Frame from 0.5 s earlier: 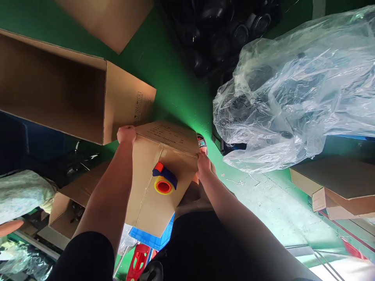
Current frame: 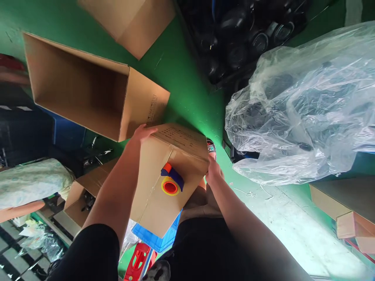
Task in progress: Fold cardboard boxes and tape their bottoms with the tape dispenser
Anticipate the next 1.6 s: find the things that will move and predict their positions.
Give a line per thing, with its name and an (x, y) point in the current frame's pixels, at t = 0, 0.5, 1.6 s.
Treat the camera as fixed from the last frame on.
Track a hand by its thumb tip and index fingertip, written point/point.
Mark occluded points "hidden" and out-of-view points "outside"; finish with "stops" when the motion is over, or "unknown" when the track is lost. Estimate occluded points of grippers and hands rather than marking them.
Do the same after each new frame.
taped brown cardboard box: (168, 176) (167, 175) (160, 178)
left hand: (153, 130)/(146, 126) (152, 127)/(150, 123) (166, 136)/(162, 125)

